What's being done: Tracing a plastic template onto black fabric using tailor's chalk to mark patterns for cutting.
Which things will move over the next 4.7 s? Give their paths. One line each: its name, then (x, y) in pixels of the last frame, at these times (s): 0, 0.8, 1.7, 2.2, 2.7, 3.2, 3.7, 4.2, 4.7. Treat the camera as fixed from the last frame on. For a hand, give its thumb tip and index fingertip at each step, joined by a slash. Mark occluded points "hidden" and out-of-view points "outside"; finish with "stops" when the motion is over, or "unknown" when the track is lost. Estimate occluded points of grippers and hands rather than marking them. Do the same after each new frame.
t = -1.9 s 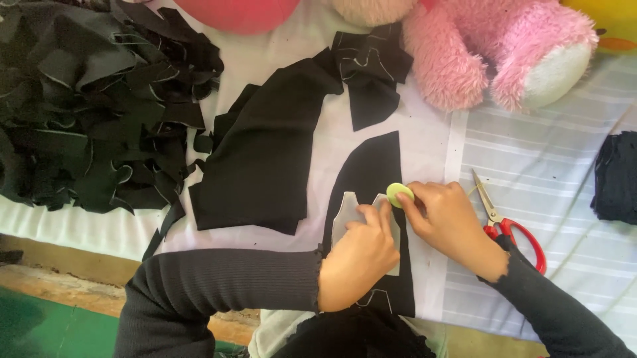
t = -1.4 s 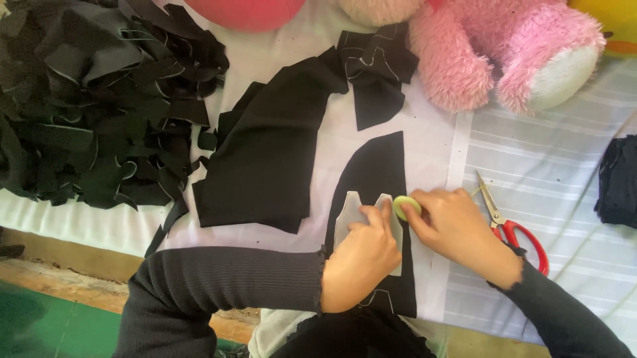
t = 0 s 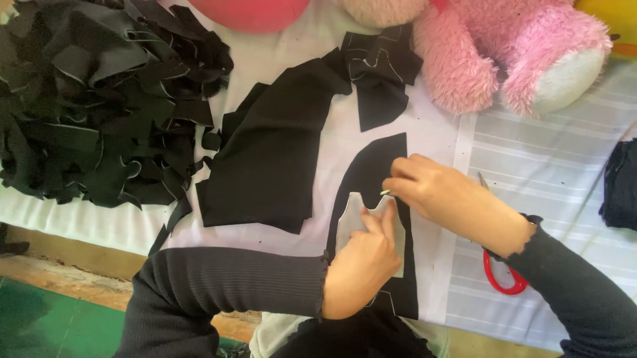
round yellow-green tailor's chalk: (386, 193) hidden (386, 193) (369, 198) (366, 199) (374, 184) (369, 197) (368, 209) (362, 189)
left hand: (365, 244)/(363, 242) (355, 247)/(361, 235) (369, 254)/(371, 234) (356, 249)/(365, 235) (356, 250)/(366, 240) (357, 248)/(365, 235) (361, 244)/(373, 217) (353, 247)/(364, 234) (345, 244)/(365, 229)
right hand: (403, 187)/(391, 188) (411, 191)/(401, 209) (388, 204)/(392, 193) (371, 187)/(390, 201) (366, 189)/(388, 209) (376, 184)/(394, 200) (373, 202)/(395, 216) (405, 193)/(394, 210) (371, 189)/(388, 192)

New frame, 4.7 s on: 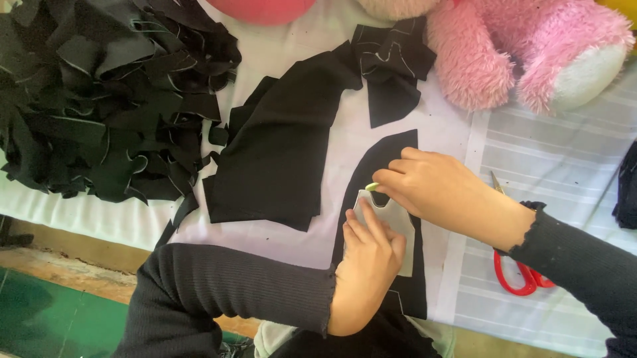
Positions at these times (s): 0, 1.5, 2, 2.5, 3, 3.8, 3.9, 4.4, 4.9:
round yellow-green tailor's chalk: (372, 186) (362, 186) (370, 193) (378, 201) (386, 208) (373, 213) (359, 215) hidden hidden
left hand: (354, 242)/(375, 227) (358, 248)/(388, 217) (354, 257)/(385, 227) (351, 258)/(392, 223) (352, 249)/(389, 226) (427, 294)/(385, 232) (428, 291)/(391, 219) (430, 286)/(395, 219) (430, 282)/(395, 221)
right hand: (382, 187)/(399, 190) (384, 181)/(383, 195) (363, 198)/(368, 211) (360, 205)/(364, 223) (395, 221)/(407, 217) (373, 215)/(389, 211) (380, 200)/(386, 214) (361, 203)/(367, 206) (357, 214)/(362, 209)

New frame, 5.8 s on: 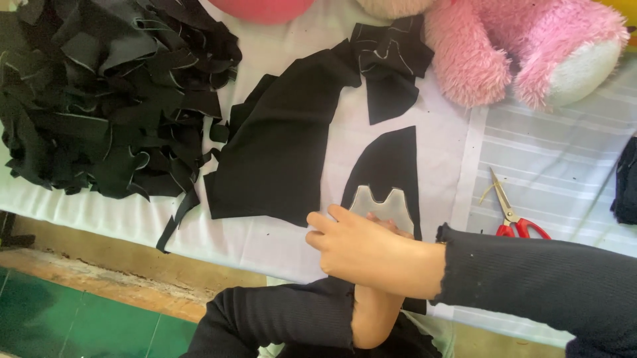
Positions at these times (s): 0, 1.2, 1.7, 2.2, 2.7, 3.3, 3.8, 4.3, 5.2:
round yellow-green tailor's chalk: hidden (427, 223) (423, 223) (424, 255) (424, 262) (407, 277) hidden hidden (435, 221)
left hand: (410, 263)/(390, 253) (367, 246)/(390, 220) (364, 230)/(374, 217) (378, 226)/(371, 216) (371, 225)/(371, 216) (359, 232)/(364, 223) (364, 233)/(375, 235) (369, 228)/(370, 239) (361, 236)/(371, 239)
right hand: (352, 241)/(347, 253) (428, 215)/(456, 242) (424, 219)/(456, 241) (424, 247)/(446, 275) (424, 255)/(441, 281) (412, 282)/(435, 291) (402, 279)/(393, 276) (369, 283)/(369, 284) (439, 236)/(454, 230)

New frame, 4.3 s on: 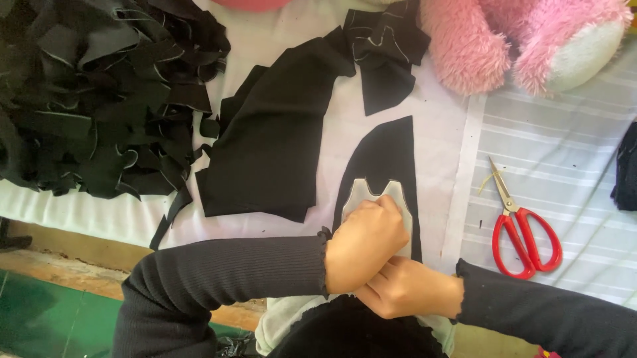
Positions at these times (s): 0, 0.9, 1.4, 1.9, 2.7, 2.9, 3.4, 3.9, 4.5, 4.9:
round yellow-green tailor's chalk: hidden (432, 211) (436, 187) (436, 187) (436, 187) (436, 187) (436, 187) (436, 187) (447, 185) (484, 149)
translucent vest-shaped plastic template: (377, 222) (377, 222) (371, 217) (373, 220) (448, 137) (504, 118) (527, 112) (520, 140) stops
curved black fabric piece with chalk outlines: (381, 211) (381, 211) (381, 211) (378, 212) (379, 210) (405, 149) (391, 23) stops
long tapered plain black fabric piece: (275, 135) (275, 135) (275, 135) (275, 135) (275, 135) (275, 135) (273, 137) (277, 135) (437, 106) (450, 126)
left hand: (365, 221)/(367, 232) (357, 229)/(367, 232) (369, 235)/(365, 231) (366, 284)/(364, 278) (363, 240)/(364, 246) (366, 135)/(371, 145) (294, 123)/(316, 124) (284, 102)/(302, 107) (428, 105)/(430, 89) (450, 126)/(441, 120)
right hand: (367, 277)/(367, 278) (436, 227)/(452, 220) (403, 247)/(407, 207) (390, 251)/(380, 163) (458, 149)/(458, 119) (509, 128)/(518, 106) (534, 114)/(543, 98) (534, 134)/(570, 123) (443, 189)/(449, 176) (437, 238)/(437, 161)

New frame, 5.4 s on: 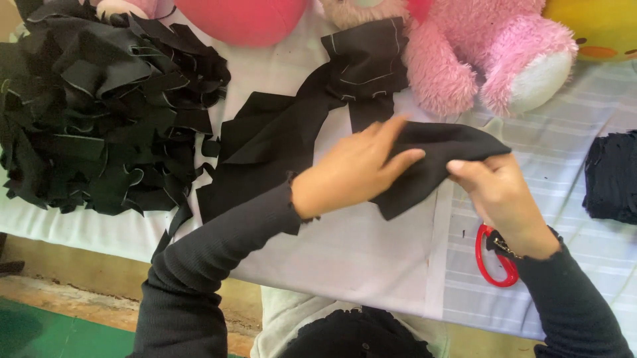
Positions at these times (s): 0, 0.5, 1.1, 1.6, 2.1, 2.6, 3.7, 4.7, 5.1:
round yellow-green tailor's chalk: (455, 163) (455, 163) (455, 163) (455, 163) (455, 163) (455, 163) (455, 163) (461, 162) (491, 133)
translucent vest-shaped plastic template: (488, 129) (488, 129) (488, 129) (488, 129) (488, 129) (488, 129) (488, 129) (472, 145) (498, 165)
long tapered plain black fabric piece: (433, 159) (440, 146) (438, 162) (445, 201) (458, 142) (390, 160) (385, 184) stops
left hand: (417, 155)/(407, 120) (413, 131)/(411, 136) (425, 152)/(445, 164) (416, 197)/(447, 200) (400, 169)/(441, 108) (361, 205)/(381, 199) (361, 218)/(373, 171) (363, 223)/(370, 169) (338, 173)/(345, 189)
right hand: (450, 163)/(434, 142) (470, 155)/(458, 126) (457, 148)/(460, 122) (492, 216)/(513, 242) (494, 187)/(492, 198) (422, 191)/(408, 194) (473, 183)/(478, 139) (483, 180)/(483, 159) (531, 198)/(528, 188)

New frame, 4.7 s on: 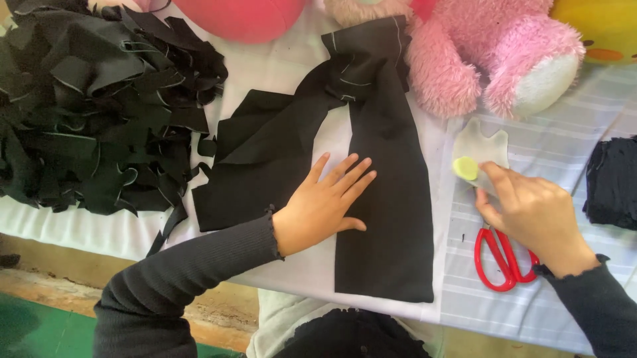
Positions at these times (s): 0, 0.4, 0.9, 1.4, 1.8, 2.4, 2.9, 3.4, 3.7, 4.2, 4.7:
round yellow-green tailor's chalk: (466, 168) (497, 139) (497, 139) (497, 139) (497, 139) (497, 139) (497, 139) (497, 139) (497, 139) (493, 152) (461, 175)
translucent vest-shaped plastic template: (482, 156) (509, 178) (386, 218) (385, 221) (382, 225) (385, 229) (384, 236) stops
left hand: (364, 228)/(372, 172) (340, 176)/(347, 193) (346, 164)/(366, 171) (380, 214)/(386, 191) (373, 210)/(377, 193) (377, 236)/(382, 201) (375, 249)/(385, 206) (373, 256)/(385, 211) (375, 255)/(385, 216) (383, 262)/(380, 218) (382, 266)/(397, 224)
right hand: (486, 185)/(487, 165) (535, 206)/(533, 195) (389, 257)/(395, 254) (397, 259)/(400, 254) (500, 179)/(494, 191) (412, 225)/(411, 202) (399, 257)/(398, 217) (400, 267)/(398, 222) (472, 168)/(469, 167) (494, 157)/(493, 139) (466, 184)/(463, 175)

